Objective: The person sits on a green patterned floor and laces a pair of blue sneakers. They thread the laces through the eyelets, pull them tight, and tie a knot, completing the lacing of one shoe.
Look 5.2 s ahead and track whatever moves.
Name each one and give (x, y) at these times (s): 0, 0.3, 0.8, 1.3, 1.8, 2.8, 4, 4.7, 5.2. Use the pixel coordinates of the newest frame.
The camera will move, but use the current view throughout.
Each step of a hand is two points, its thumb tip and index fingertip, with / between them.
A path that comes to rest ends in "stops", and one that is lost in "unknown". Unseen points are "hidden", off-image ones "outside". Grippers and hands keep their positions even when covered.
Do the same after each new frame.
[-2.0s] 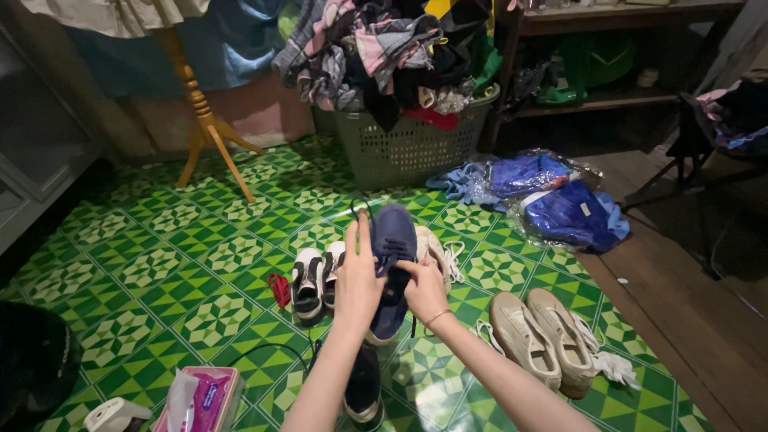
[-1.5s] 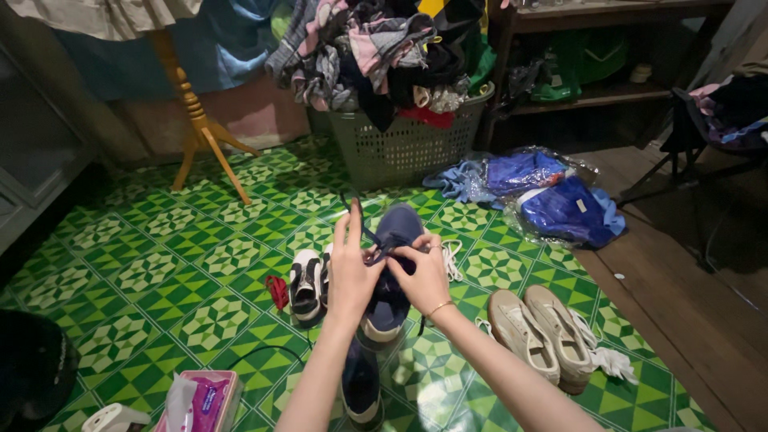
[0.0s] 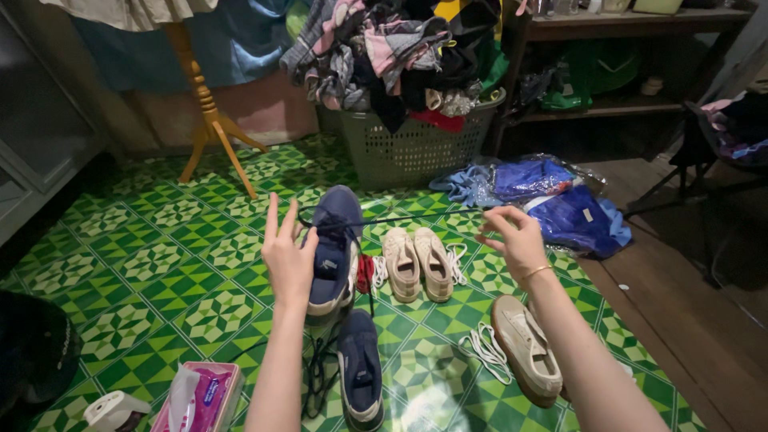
navy blue sneaker: (334, 250) (327, 244) (319, 228) (383, 212) (400, 200) (367, 213) (360, 211) (349, 213) (355, 216)
navy shoelace: (390, 220) (390, 221) (364, 235) (384, 227) (404, 224) (376, 236) (358, 251) (372, 234) (380, 231)
left hand: (314, 230)/(295, 200) (305, 227)/(295, 202) (293, 221)/(287, 204) (362, 228)/(355, 214) (391, 250)/(377, 232) (353, 244)/(337, 238) (355, 254)/(338, 250) (343, 243)/(328, 239) (346, 246)/(331, 241)
right hand: (489, 213)/(485, 217) (505, 217)/(508, 223) (500, 280)/(499, 285) (378, 252)/(398, 238) (425, 239)/(433, 219) (383, 261)/(376, 231) (324, 301)/(303, 267) (403, 266)/(397, 271) (402, 237)/(404, 228)

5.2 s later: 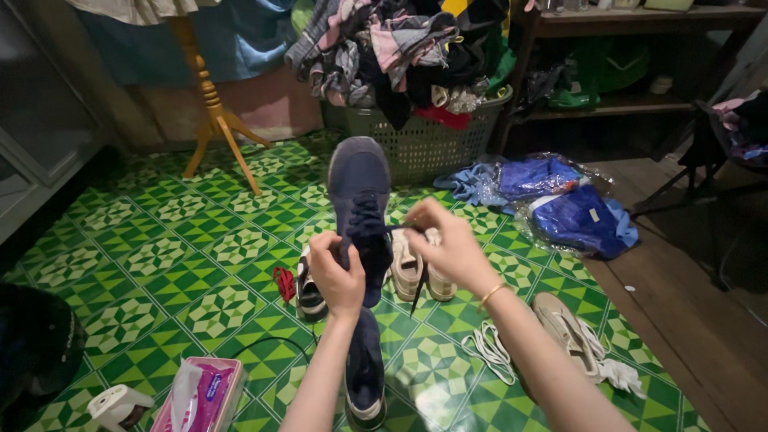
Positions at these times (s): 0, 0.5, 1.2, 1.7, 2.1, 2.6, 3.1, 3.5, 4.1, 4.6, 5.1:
navy blue sneaker: (361, 214) (393, 225) (384, 214) (382, 227) (383, 218) (355, 208) (367, 205) (375, 209) (379, 211) (404, 256) (443, 273)
navy shoelace: (386, 229) (402, 230) (383, 236) (379, 239) (383, 240) (372, 234) (380, 237) (384, 241) (388, 242) (418, 248) (393, 301)
left hand: (352, 243)/(336, 238) (373, 247)/(360, 240) (370, 256)/(363, 243) (369, 250)/(359, 246) (368, 248)/(353, 246) (344, 240)/(330, 239) (354, 243)/(337, 240) (361, 246)/(344, 241) (363, 244)/(348, 242) (395, 270)/(385, 258) (414, 300)/(413, 281)
right hand: (408, 236)/(410, 226) (428, 239)/(428, 234) (327, 309)/(330, 293) (418, 224)/(413, 206) (417, 243)/(418, 234) (433, 246)/(436, 236) (436, 251)/(440, 245) (437, 253)/(442, 247) (439, 252)/(444, 247) (455, 226)/(459, 220) (399, 300)/(388, 290)

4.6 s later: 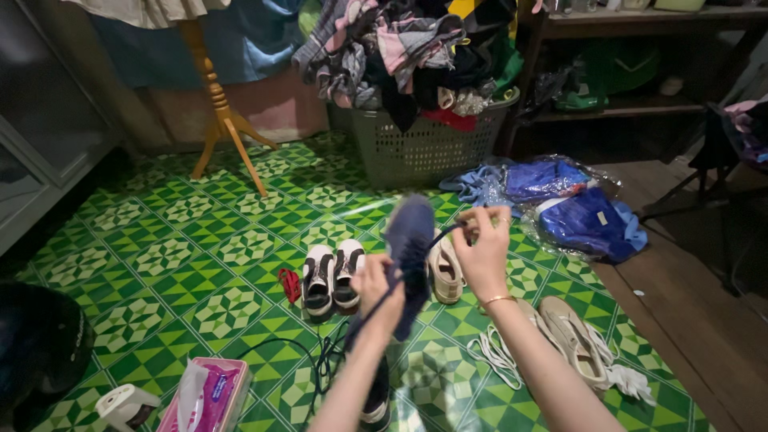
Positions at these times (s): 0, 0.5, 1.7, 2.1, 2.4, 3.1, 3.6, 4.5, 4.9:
navy blue sneaker: (408, 258) (448, 275) (461, 298) (443, 290) (421, 283) (359, 228) (367, 226) (409, 245) (408, 244)
navy shoelace: (422, 250) (397, 303) (401, 287) (399, 268) (401, 238) (409, 232) (418, 229) (408, 232) (406, 229)
left hand: (399, 272)/(389, 260) (418, 301)/(417, 283) (438, 295)/(430, 288) (428, 277)/(419, 267) (411, 268)/(404, 259) (341, 242)/(334, 231) (341, 239)/(335, 229) (381, 247)/(399, 237) (380, 253)/(401, 242)
right hand: (459, 228)/(463, 221) (403, 302)/(392, 292) (378, 290)/(375, 275) (423, 284)/(418, 269) (438, 230)/(442, 222) (512, 237)/(510, 234) (520, 232)/(521, 232) (445, 229)/(447, 209) (449, 226)/(454, 200)

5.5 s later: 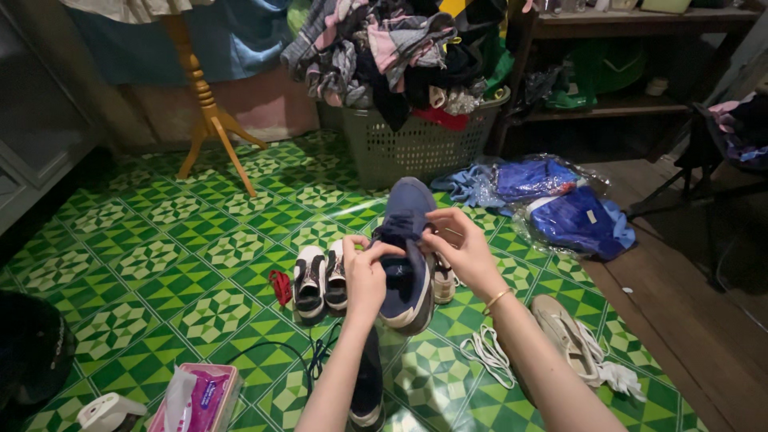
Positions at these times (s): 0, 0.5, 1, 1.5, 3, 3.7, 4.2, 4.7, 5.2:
navy blue sneaker: (404, 250) (406, 253) (401, 246) (403, 242) (398, 249) (384, 267) (398, 251) (402, 250) (449, 229)
navy shoelace: (403, 233) (401, 235) (396, 234) (403, 232) (398, 234) (384, 258) (393, 239) (403, 238) (443, 219)
left hand: (378, 256)/(398, 247) (401, 254)/(393, 245) (401, 254)/(397, 250) (412, 256)/(405, 254) (418, 261)/(420, 253) (404, 259)/(386, 254) (416, 274)/(411, 263) (415, 262)/(405, 263) (426, 271)/(417, 267)
right hand: (427, 237)/(429, 219) (416, 244)/(418, 227) (404, 256)/(426, 231) (426, 254)/(437, 252) (429, 272)/(430, 268) (412, 284)/(412, 283) (422, 263)/(431, 258) (424, 262)/(434, 260) (469, 236)/(479, 235)

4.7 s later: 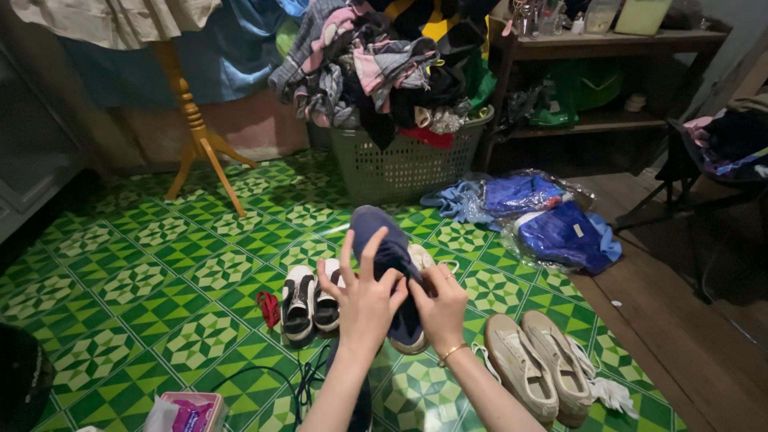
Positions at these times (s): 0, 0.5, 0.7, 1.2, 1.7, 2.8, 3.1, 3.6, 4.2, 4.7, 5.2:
navy blue sneaker: (390, 270) (437, 247) (443, 244) (442, 237) (412, 231) (401, 249) (406, 251) (446, 254) (447, 262) (431, 271) (402, 280)
navy shoelace: (390, 258) (429, 239) (425, 246) (425, 237) (405, 233) (390, 243) (376, 250) (398, 265) (401, 231) (435, 243) (376, 250)
left hand: (403, 281)/(393, 283) (413, 291)/(404, 287) (408, 291)/(401, 288) (444, 316)/(437, 307) (396, 271)/(377, 263) (370, 270)/(366, 253) (328, 271)/(334, 248) (341, 297)/(339, 291) (325, 252)/(343, 222) (401, 261)/(413, 227) (382, 265)/(332, 208)
right hand: (412, 281)/(422, 279) (457, 254)/(466, 253) (464, 252)/(473, 253) (466, 253)/(474, 254) (426, 258)/(437, 262) (412, 260)/(407, 249) (417, 259)/(414, 247) (447, 258)/(452, 251) (442, 269)/(448, 261) (425, 276)/(428, 269) (398, 291)/(401, 280)

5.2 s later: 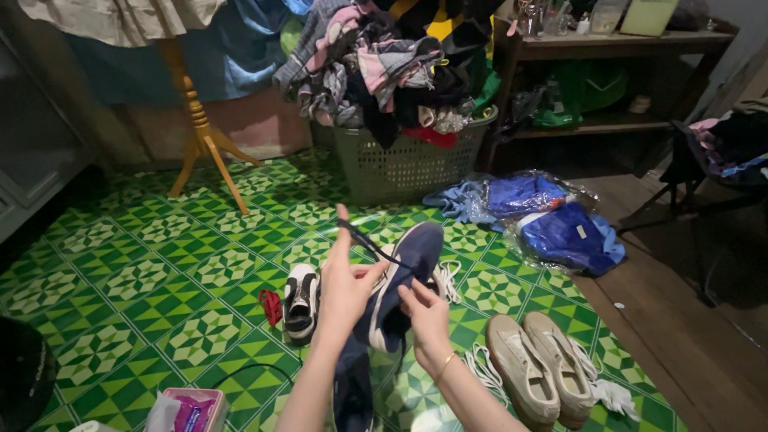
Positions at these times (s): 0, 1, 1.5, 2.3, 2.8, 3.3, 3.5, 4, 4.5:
navy blue sneaker: (404, 278) (404, 276) (403, 281) (406, 282) (414, 278) (383, 280) (365, 277) (335, 260) (307, 234)
navy shoelace: (378, 248) (374, 262) (376, 261) (384, 260) (393, 268) (365, 266) (362, 273) (342, 265) (342, 267)
left hand: (384, 263)/(334, 205) (391, 274)/(339, 231) (396, 284)/(369, 234) (400, 308)/(398, 248) (389, 280)/(391, 258) (356, 272)/(354, 254) (339, 265)/(334, 244) (304, 251)/(285, 222) (267, 242)/(263, 227)
right hand: (400, 289)/(403, 279) (393, 292)/(393, 280) (394, 298)/(392, 287) (408, 289)/(405, 287) (406, 279)/(397, 280) (397, 290)/(392, 297) (394, 297)/(388, 302) (398, 303)/(391, 309) (426, 301)/(419, 310)

